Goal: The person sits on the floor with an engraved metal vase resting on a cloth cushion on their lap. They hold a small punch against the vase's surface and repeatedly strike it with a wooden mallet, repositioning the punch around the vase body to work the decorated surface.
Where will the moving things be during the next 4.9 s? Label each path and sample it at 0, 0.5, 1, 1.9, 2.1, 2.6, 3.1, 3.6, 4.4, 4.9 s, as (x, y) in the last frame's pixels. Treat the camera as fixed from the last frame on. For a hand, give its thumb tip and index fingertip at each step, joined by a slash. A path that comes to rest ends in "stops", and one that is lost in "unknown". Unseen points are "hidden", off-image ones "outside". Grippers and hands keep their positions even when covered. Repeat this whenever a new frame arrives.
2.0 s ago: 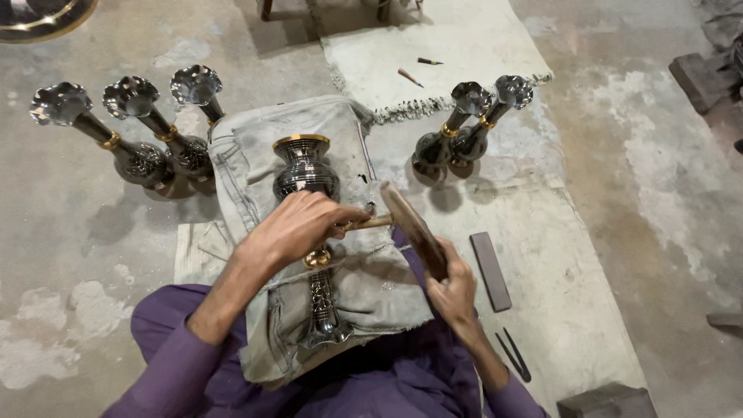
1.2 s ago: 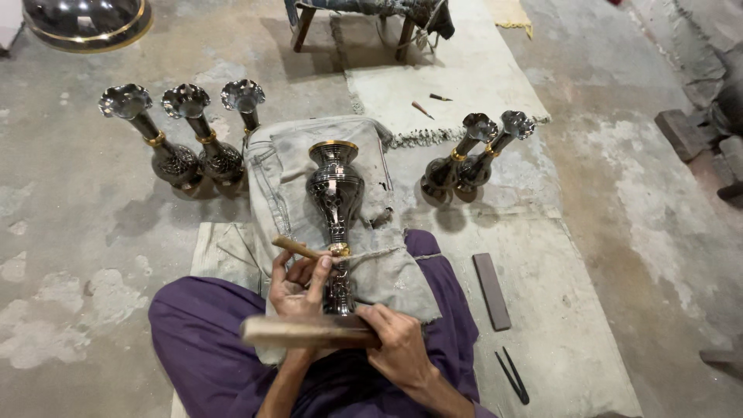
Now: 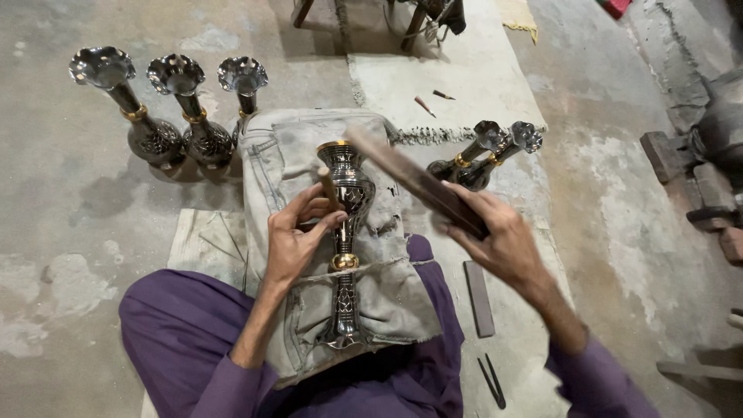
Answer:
flat wooden mallet: (423, 186) (429, 159) (403, 139) (394, 149) (369, 139) (430, 148) (389, 138) (399, 145) (397, 135) (414, 158)
small punch: (330, 192) (335, 193) (331, 191) (320, 202) (316, 209) (313, 195) (315, 197) (323, 196) (333, 197) (357, 196)
left hand: (340, 215)/(332, 182) (345, 215)/(337, 185) (343, 213)/(329, 184) (340, 218)/(315, 192) (336, 222)/(308, 199) (335, 212)/(307, 188) (335, 215)/(307, 190) (341, 214)/(319, 189) (343, 217)/(325, 187) (347, 219)/(351, 185)
right hand: (445, 230)/(450, 184) (443, 177)/(422, 135) (424, 140)/(387, 112) (394, 145)/(348, 126) (403, 140)/(359, 123) (451, 162)/(408, 128) (405, 133)/(364, 107) (420, 151)/(385, 119) (448, 164)/(435, 121) (448, 188)/(447, 158)

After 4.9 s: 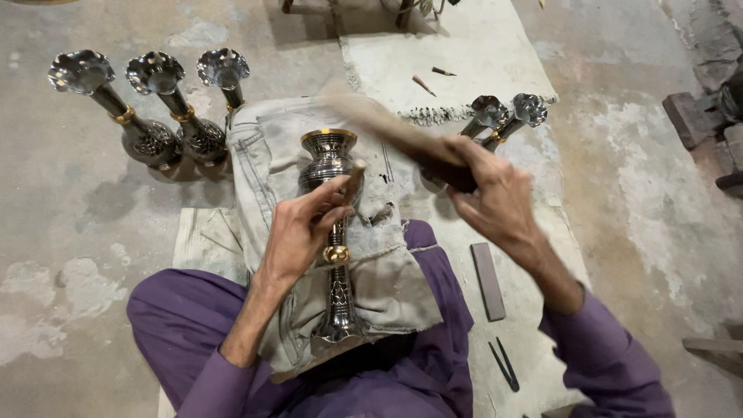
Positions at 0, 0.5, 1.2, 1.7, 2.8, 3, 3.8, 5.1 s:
flat wooden mallet: (409, 142) (447, 189) (472, 209) (416, 202) (416, 182) (384, 132) (357, 128) (431, 225)
small punch: (353, 186) (356, 182) (378, 203) (371, 201) (324, 186) (319, 187) (329, 180) (369, 208)
left hand: (344, 210)/(346, 175) (349, 200)/(360, 171) (353, 213)/(379, 194) (351, 214)/(372, 190) (334, 198)/(318, 169) (334, 202)/(311, 174) (334, 197)/(323, 169) (350, 222)/(373, 195)
right hand: (446, 171)/(443, 140) (454, 232)/(458, 203) (445, 237)/(468, 230) (445, 242)/(454, 222) (470, 203)/(440, 164) (445, 170)/(438, 122) (422, 168)/(417, 124) (437, 256)/(438, 229)

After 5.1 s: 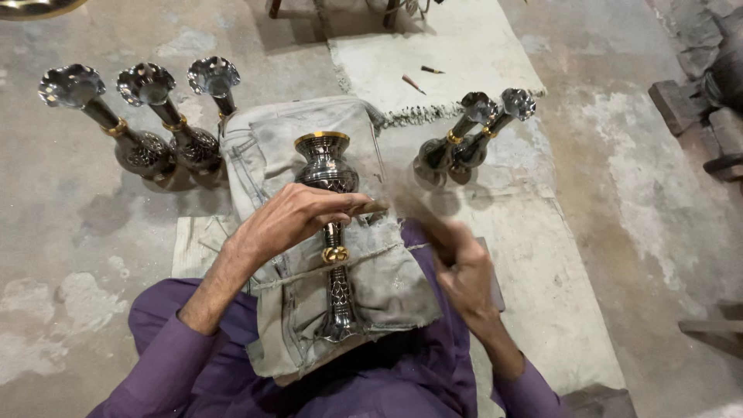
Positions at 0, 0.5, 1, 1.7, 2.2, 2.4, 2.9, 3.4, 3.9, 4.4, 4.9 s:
flat wooden mallet: (427, 223) (437, 201) (437, 211) (429, 213) (429, 211) (415, 204) (417, 188) (446, 213) (462, 243) (431, 246) (441, 231)
small punch: (366, 209) (366, 193) (380, 207) (372, 205) (360, 187) (359, 183) (367, 189) (374, 204) (380, 220) (368, 209) (373, 200)
left hand: (347, 224)/(369, 195) (351, 214)/(365, 183) (360, 220)/(382, 196) (353, 220)/(374, 194) (348, 211)/(356, 173) (348, 210)/(354, 172) (353, 212)/(363, 180) (357, 221)/(374, 190) (358, 227)/(383, 205) (347, 222)/(375, 205) (352, 218)/(374, 192)
right hand: (434, 252)/(435, 226) (435, 250)/(446, 225) (432, 253)/(442, 229) (447, 259)/(448, 230) (429, 249)/(445, 207) (435, 248)/(438, 202) (456, 226)/(449, 186) (445, 253)/(457, 220) (436, 258)/(442, 246) (439, 267)/(449, 246) (434, 269)/(455, 237)

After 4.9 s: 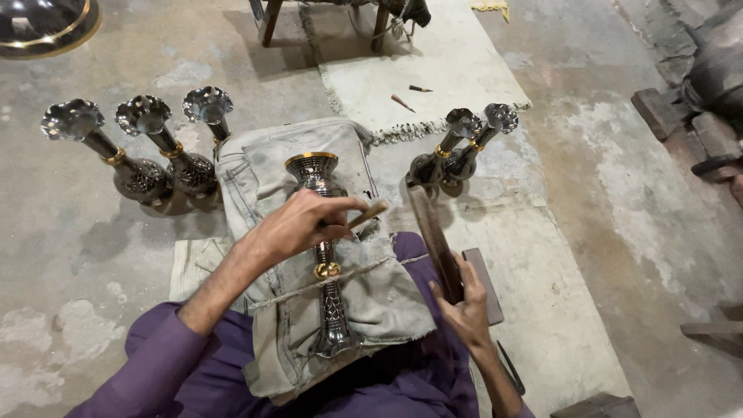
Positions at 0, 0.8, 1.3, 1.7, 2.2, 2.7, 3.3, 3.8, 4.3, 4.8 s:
flat wooden mallet: (435, 244) (457, 265) (457, 243) (429, 261) (469, 262) (466, 279) (457, 260) (317, 336) (358, 291) (435, 257)
small punch: (366, 216) (377, 232) (369, 220) (376, 235) (376, 233) (379, 245) (312, 219) (230, 282) (230, 272) (257, 197)
left hand: (346, 234)/(367, 208) (354, 244)/(375, 220) (356, 237)/(370, 206) (351, 244)/(374, 223) (352, 243)/(378, 220) (346, 245)/(382, 227) (312, 245)/(320, 214) (253, 299)/(233, 277) (248, 290)/(224, 266) (277, 215)/(251, 182)
right hand: (431, 282)/(450, 249) (439, 279)/(453, 265) (440, 280)/(447, 264) (437, 294)/(443, 270) (437, 287)/(445, 275) (438, 291)/(450, 277) (435, 292)/(447, 286) (365, 359)/(354, 319) (378, 327)/(378, 300) (403, 295)/(405, 277)

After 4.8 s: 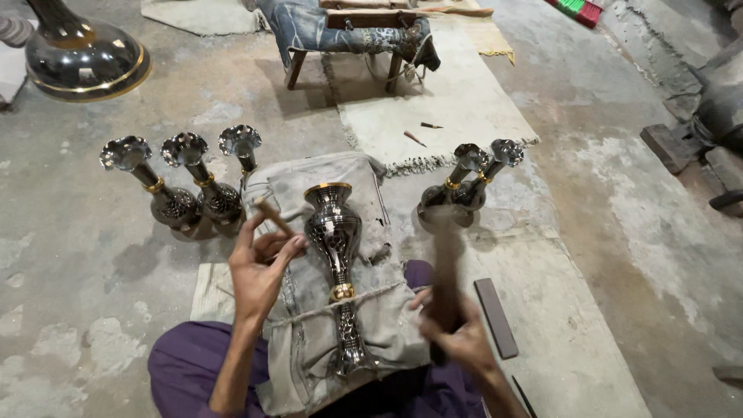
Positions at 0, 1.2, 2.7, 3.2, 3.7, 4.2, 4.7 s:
flat wooden mallet: (446, 284) (345, 173) (418, 183) (422, 203) (426, 212) (437, 188) (397, 158)
small punch: (277, 223) (319, 206) (366, 194) (379, 208) (352, 188) (358, 194) (338, 193)
left hand: (296, 239)/(273, 209) (333, 220)/(315, 198) (354, 217)/(361, 190) (362, 227)/(376, 203) (349, 214)/(351, 182) (350, 218)/(355, 189) (345, 214)/(333, 186)
right hand: (414, 322)/(417, 304) (415, 196)/(392, 150) (449, 217)/(438, 180) (455, 248)/(453, 212) (439, 255)/(444, 216) (470, 210)/(460, 173) (436, 175)/(418, 138)

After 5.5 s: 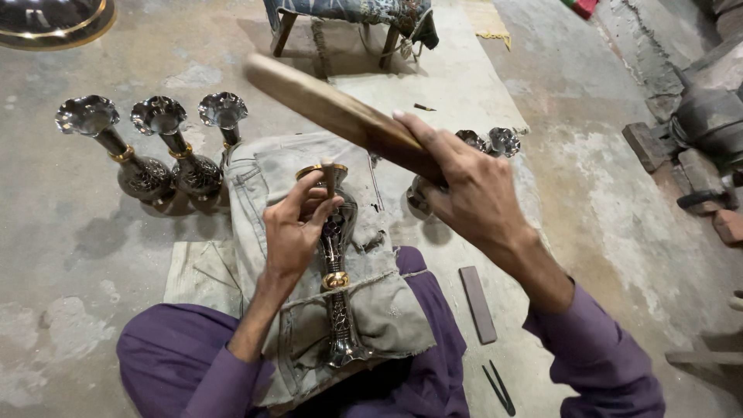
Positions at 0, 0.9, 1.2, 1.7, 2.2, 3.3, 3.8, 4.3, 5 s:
flat wooden mallet: (366, 128) (464, 196) (438, 224) (418, 220) (438, 179) (382, 157) (400, 164) (423, 183) (440, 197)
small punch: (330, 182) (373, 200) (378, 214) (359, 180) (353, 177) (316, 189) (338, 188) (366, 192) (372, 203)
left hand: (334, 201)/(326, 175) (354, 218)/(371, 190) (354, 225)/(374, 204) (344, 205)/(354, 170) (342, 203)/(347, 170) (331, 205)/(312, 180) (337, 207)/(332, 178) (352, 214)/(361, 183) (354, 223)/(370, 192)
right hand: (424, 169)/(406, 114) (449, 234)/(471, 199) (440, 258)/(451, 227) (445, 255)/(441, 214) (467, 209)/(448, 164) (412, 153)/(368, 121) (426, 176)/(411, 138) (447, 199)/(449, 174) (441, 238)/(463, 202)

